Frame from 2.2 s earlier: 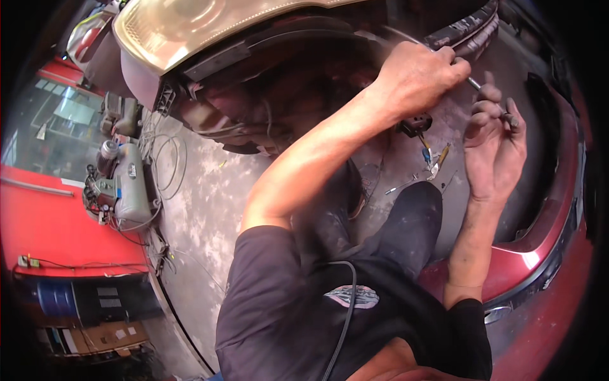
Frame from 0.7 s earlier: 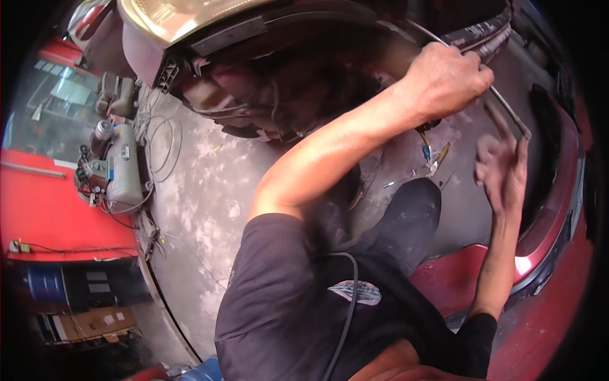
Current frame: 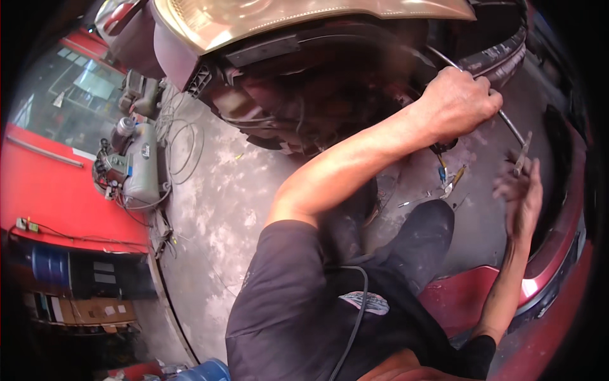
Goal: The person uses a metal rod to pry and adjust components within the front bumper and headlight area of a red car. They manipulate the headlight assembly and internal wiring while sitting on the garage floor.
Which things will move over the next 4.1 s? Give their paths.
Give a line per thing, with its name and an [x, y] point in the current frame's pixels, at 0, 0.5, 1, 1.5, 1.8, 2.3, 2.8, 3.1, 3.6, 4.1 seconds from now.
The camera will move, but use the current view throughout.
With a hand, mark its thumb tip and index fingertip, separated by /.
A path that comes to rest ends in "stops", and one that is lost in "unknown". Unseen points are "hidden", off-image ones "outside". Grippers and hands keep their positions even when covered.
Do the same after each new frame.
metal T-handle socket wrench: [497, 110] [496, 103] [499, 109] [494, 113] [492, 110] [491, 112] [494, 94] [486, 105] [479, 112] [476, 109]
left hand: [477, 106]/[480, 102] [476, 101]/[478, 94] [474, 101]/[480, 94] [469, 104]/[476, 99] [468, 101]/[478, 97] [465, 98]/[479, 91] [463, 78]/[479, 75] [462, 86]/[468, 79] [448, 87]/[458, 79] [440, 82]/[449, 75]
right hand: [524, 158]/[511, 138] [530, 140]/[520, 112] [513, 143]/[503, 114] [515, 151]/[505, 127] [517, 143]/[512, 121] [519, 139]/[499, 125] [521, 198]/[529, 178] [449, 161]/[456, 138] [478, 107]/[465, 90] [476, 94]/[466, 83]

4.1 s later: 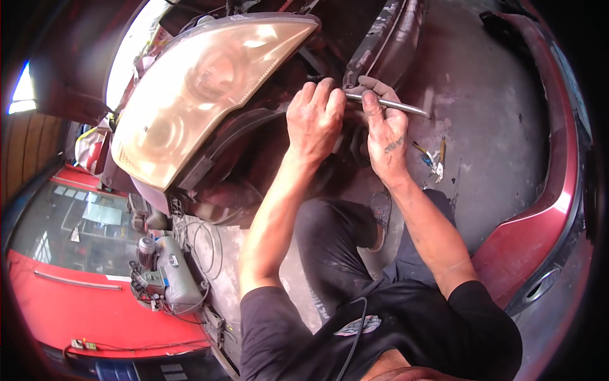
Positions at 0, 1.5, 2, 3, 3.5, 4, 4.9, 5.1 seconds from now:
metal T-handle socket wrench: [383, 102] [507, 167] [482, 173] [457, 231] [505, 237] outside [159, 4] [156, 14]
left hand: [337, 104]/[338, 93] [415, 186]/[414, 190] [415, 204]/[419, 203] [381, 248]/[385, 254] [309, 232]/[317, 254] [171, 11]/[180, 1] [207, 19]/[209, 21] [196, 21]/[200, 23]
right hand: [368, 92]/[359, 86] [527, 165]/[520, 163] [491, 170]/[484, 169] [483, 244]/[458, 242] unknown

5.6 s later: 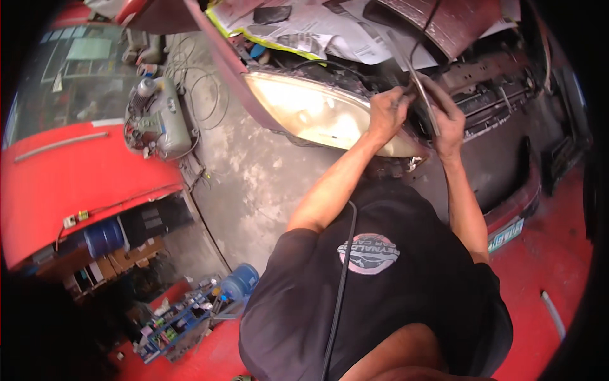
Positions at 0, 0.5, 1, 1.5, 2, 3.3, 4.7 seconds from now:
metal T-handle socket wrench: [417, 86] [418, 95] [410, 91] [414, 81] [411, 80] [386, 68] [410, 88]
left hand: [409, 97]/[409, 95] [412, 108]/[415, 102] [407, 100]/[401, 99] [411, 96]/[409, 92] [413, 94]/[410, 88] [397, 98]/[394, 87] [415, 104]/[414, 99]
right hand: [431, 103]/[422, 79] [402, 70]/[399, 82] [404, 94]/[431, 73] [419, 65]/[416, 53] [428, 76]/[408, 74] [400, 71]/[394, 69] [408, 97]/[446, 86]

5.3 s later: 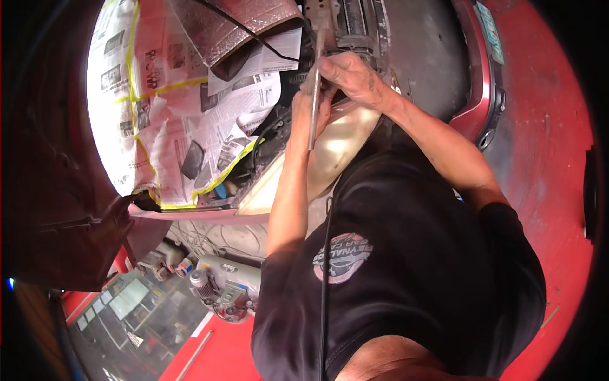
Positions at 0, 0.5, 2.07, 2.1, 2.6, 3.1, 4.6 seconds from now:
metal T-handle socket wrench: [317, 86] [310, 72] [292, 74] [292, 75] [293, 78] [305, 68] [398, 80]
left hand: [331, 86]/[326, 83] [330, 78]/[321, 82] [323, 80]/[316, 79] [322, 80]/[315, 78] [321, 89]/[314, 93] [325, 86]/[319, 85] [275, 128]/[281, 107]
right hand: [315, 61]/[308, 89] [301, 95]/[306, 50] [304, 81]/[296, 73] [302, 82]/[294, 75] [306, 85]/[300, 68] [310, 82]/[312, 68] [396, 79]/[391, 74]

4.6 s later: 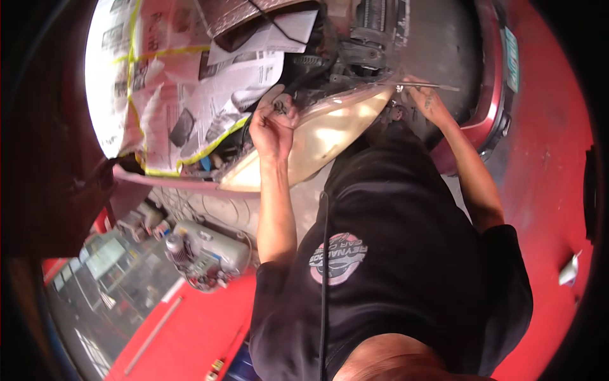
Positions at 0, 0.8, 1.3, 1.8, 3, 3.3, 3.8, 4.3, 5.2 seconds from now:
metal T-handle socket wrench: [407, 85] [289, 94] [288, 93] [297, 95] [322, 162] [326, 171] [321, 178] [326, 161] [321, 138]
yellowed car headlight assembly: [312, 138] [290, 155] [289, 161] [297, 160] [333, 186] [336, 191] [339, 190] [331, 191] [280, 200]
left hand: [270, 108]/[281, 88] [338, 163]/[336, 152] [336, 155]/[334, 149] [343, 159]/[342, 156] [340, 183]/[347, 171] [352, 196]/[360, 186] [358, 198]/[366, 190] [350, 181]/[355, 172] [255, 242]/[266, 231]
right hand: [405, 83]/[402, 76] [296, 98]/[295, 96] [288, 94]/[286, 90] [301, 95]/[293, 92] [329, 159]/[326, 151] [330, 167]/[329, 160] [317, 174]/[321, 168] [336, 157]/[330, 155] [322, 140]/[310, 138]

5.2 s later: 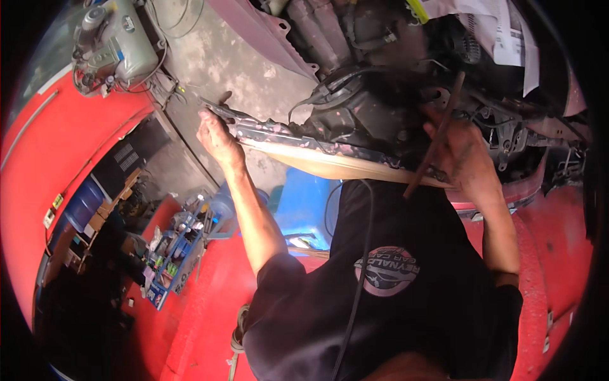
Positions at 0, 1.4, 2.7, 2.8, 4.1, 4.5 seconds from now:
metal T-handle socket wrench: [438, 135] [360, 92] [375, 102] [378, 105] [380, 101] [346, 108]
yellowed car headlight assembly: [343, 138] [340, 126] [338, 125] [338, 128] [341, 126] [332, 108]
blue wiring connector: hidden [300, 124] [300, 123] [300, 123] [296, 112] [290, 124]
left hand: [203, 111]/[221, 97] [275, 134]/[283, 132] [280, 137]/[284, 133] [278, 137]/[283, 134] [297, 116]/[293, 114] [301, 120]/[289, 128]
right hand: [435, 137]/[429, 115] [371, 89]/[360, 75] [361, 84]/[355, 75] [360, 84]/[354, 74] [369, 90]/[357, 70] [336, 106]/[342, 80]

